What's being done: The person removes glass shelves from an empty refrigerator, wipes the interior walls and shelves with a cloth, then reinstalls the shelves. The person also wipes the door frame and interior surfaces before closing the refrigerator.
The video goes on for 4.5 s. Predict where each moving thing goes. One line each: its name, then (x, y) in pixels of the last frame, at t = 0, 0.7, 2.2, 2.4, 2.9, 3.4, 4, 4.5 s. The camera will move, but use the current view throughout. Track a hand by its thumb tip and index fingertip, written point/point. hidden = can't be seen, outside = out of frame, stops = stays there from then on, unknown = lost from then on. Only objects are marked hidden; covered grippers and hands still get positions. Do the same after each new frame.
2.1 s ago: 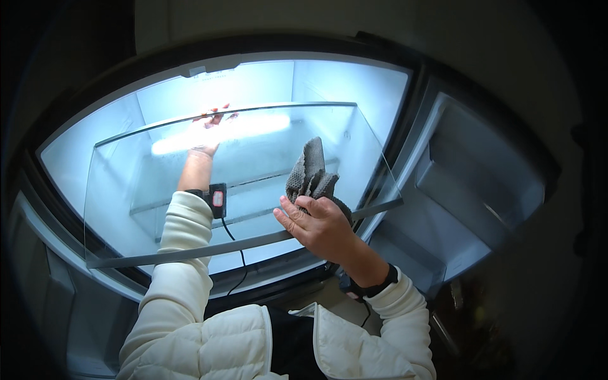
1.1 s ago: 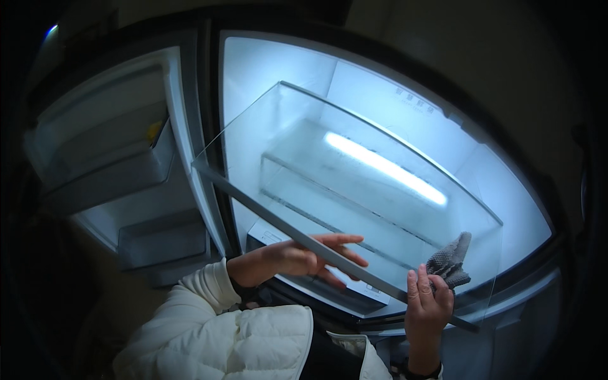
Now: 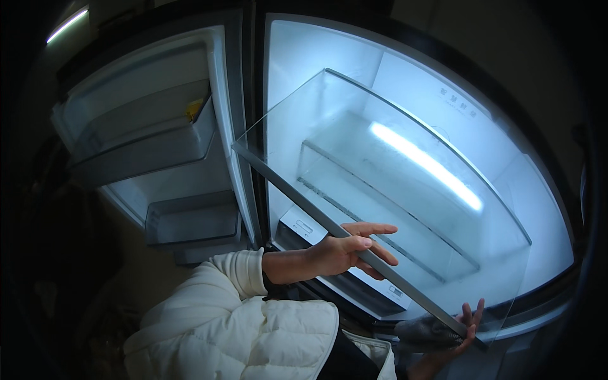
glass shelf with gray trim: (394, 195) (402, 205) (461, 225) (467, 236) (466, 232) (470, 229) (418, 178) (411, 174)
gray cleaning cloth: (429, 332) (426, 350) (448, 332) (450, 335) (449, 333) (453, 330) (455, 326) (437, 320)
left hand: (368, 242)/(392, 231) (365, 240)/(389, 226) (366, 212)/(387, 200) (368, 206)/(386, 197) (371, 207)/(386, 197) (373, 202)/(390, 197) (404, 202)/(423, 204) (358, 184)/(377, 163)
right hand: (477, 328)/(479, 303) (449, 342)/(454, 303) (491, 318)/(491, 293) (497, 320)/(497, 296) (496, 316)/(496, 291) (493, 320)/(494, 296) (505, 318)/(505, 298) (462, 311)/(484, 303)

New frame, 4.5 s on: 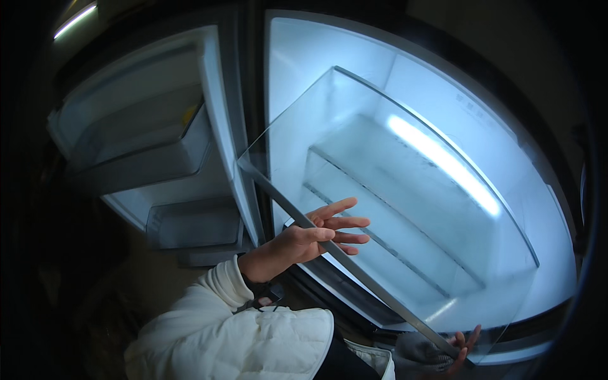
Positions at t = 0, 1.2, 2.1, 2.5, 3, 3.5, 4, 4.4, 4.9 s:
glass shelf with gray trim: (399, 209) (446, 232) (421, 257) (445, 236) (457, 240) (451, 235) (467, 225) (471, 224) (469, 217)
gray cleaning cloth: (423, 354) (413, 367) (377, 361) (408, 353) (463, 329) (522, 286) (514, 296) (499, 276) (478, 275)
left hand: (330, 234)/(356, 199) (301, 219)/(313, 189) (322, 209)/(333, 196) (352, 234)/(366, 207) (363, 223)/(389, 214) (362, 222)/(389, 216) (399, 172)/(429, 191) (426, 123)/(437, 146) (452, 108)/(449, 123)
right hand: (450, 346)/(472, 341) (445, 364)/(456, 347) outside/(403, 370) outside/(403, 379) outside (540, 252)/(527, 256) (527, 285)/(517, 277) (512, 271)/(504, 264) (489, 275)/(482, 266)

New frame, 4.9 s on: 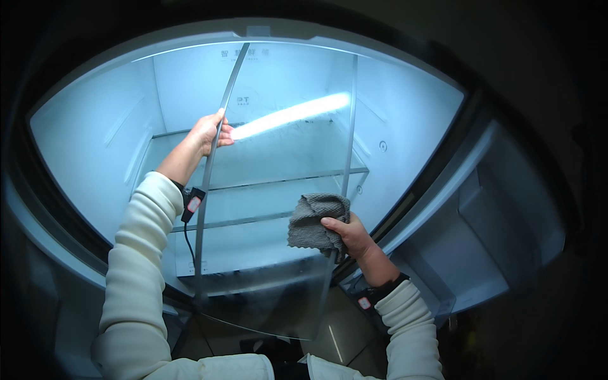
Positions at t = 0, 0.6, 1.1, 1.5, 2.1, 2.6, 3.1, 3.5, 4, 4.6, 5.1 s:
glass shelf with gray trim: (277, 185) (278, 190) (273, 206) (250, 237) (259, 236) (255, 236) (245, 250) (256, 239) (260, 213) (287, 187) (253, 214)
gray cleaning cloth: (317, 223) (305, 247) (311, 244) (327, 220) (333, 216) (327, 213) (319, 207) (316, 205) (314, 208) stops
left hand: (222, 108)/(226, 122) (245, 117)/(240, 131) (229, 140)/(226, 131) (149, 300)/(162, 311) (190, 326)/(197, 309) (181, 314)/(195, 301) (150, 314)/(165, 294) (161, 334)/(152, 281) (173, 334)/(157, 283) (161, 351)/(142, 295) (100, 316)/(128, 285)
right hand: (325, 218)/(318, 213) (313, 240)/(297, 233) (323, 244)/(307, 234) (341, 219)/(319, 207) (347, 209)/(327, 201) (339, 203)/(319, 195) (335, 189)/(318, 188) (327, 193)/(312, 190) (328, 201)/(308, 189) (318, 200)/(305, 193) (322, 192)/(304, 189)

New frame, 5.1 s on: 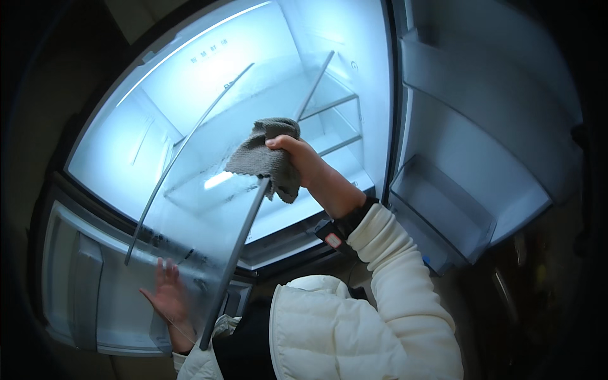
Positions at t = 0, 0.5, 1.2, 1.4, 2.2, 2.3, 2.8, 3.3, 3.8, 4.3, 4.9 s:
glass shelf with gray trim: (228, 176) (232, 221) (272, 183) (268, 180) (238, 166) (233, 169) (236, 176) (236, 172) (233, 155) (226, 150) (196, 161)
gray cleaning cloth: (268, 157) (275, 154) (336, 145) (353, 188) (366, 229) (372, 226) (397, 215) (384, 206) (397, 171) (391, 188) (384, 213)
left hand: (137, 285)/(157, 258) (144, 203)/(184, 186) (187, 188)/(212, 162) (193, 196)/(213, 166) (209, 198)/(214, 168) (202, 197)/(214, 170) (155, 191)/(197, 169) (160, 207)/(182, 177) (170, 183)/(192, 162) (182, 177)/(203, 162) (189, 175)/(208, 165)
right hand: (271, 140)/(260, 143) (285, 137)/(264, 142) (339, 121)/(308, 133) (348, 169)/(337, 163) (380, 207)/(375, 178) (384, 205)/(378, 174) (403, 203)/(390, 176) (391, 195)/(376, 177) (419, 141)/(383, 132) (405, 163)/(396, 154) (404, 173)/(373, 162)

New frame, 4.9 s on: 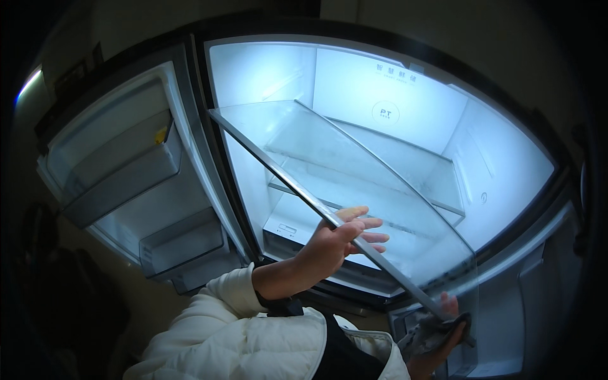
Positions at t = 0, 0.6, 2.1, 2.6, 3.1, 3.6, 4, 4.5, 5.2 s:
glass shelf with gray trim: (351, 195) (356, 206) (332, 179) (335, 178) (341, 173) (367, 171) (373, 166) (376, 156) (372, 140)
gray cleaning cloth: (435, 334) (415, 325) (431, 314) (438, 306) (447, 291) (450, 272) (448, 264) (451, 255) (449, 242)
left hand: (360, 225)/(361, 211) (364, 245)/(360, 220) (344, 255)/(352, 220) (349, 242)/(357, 212) (358, 222)/(368, 206) (346, 207)/(349, 184) (345, 201)/(351, 179) (351, 192)/(357, 171) (354, 181)/(357, 160)
right hand: (465, 323)/(454, 299) (438, 316)/(432, 293) (459, 303)/(454, 279) (463, 293)/(459, 273) (473, 277)/(465, 257) (472, 260)/(462, 237) (470, 252)/(462, 231) (470, 244)/(464, 228) (470, 231)/(464, 217)

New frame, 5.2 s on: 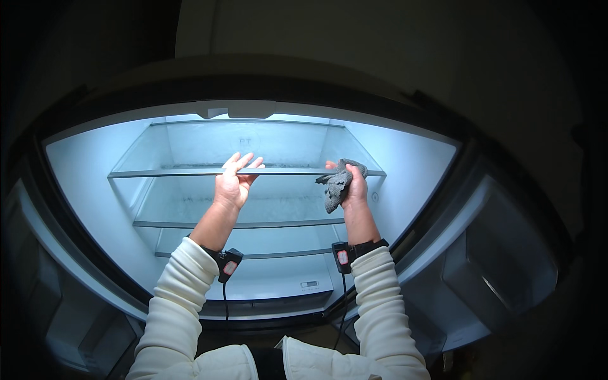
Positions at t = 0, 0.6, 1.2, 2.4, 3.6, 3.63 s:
glass shelf with gray trim: (247, 144) (240, 142) (216, 141) (216, 141) hidden hidden
gray cleaning cloth: (338, 184) (324, 214) (295, 138) (212, 124) (223, 368) (222, 374)
left hand: (238, 160)/(238, 152) (214, 168)/(225, 172) (166, 343)/(165, 332) outside outside outside
right hand: (349, 165)/(340, 162) (325, 184)/(319, 186) (293, 142)/(304, 138) (255, 145)/(258, 145) (213, 359)/(214, 357) (213, 368)/(213, 365)

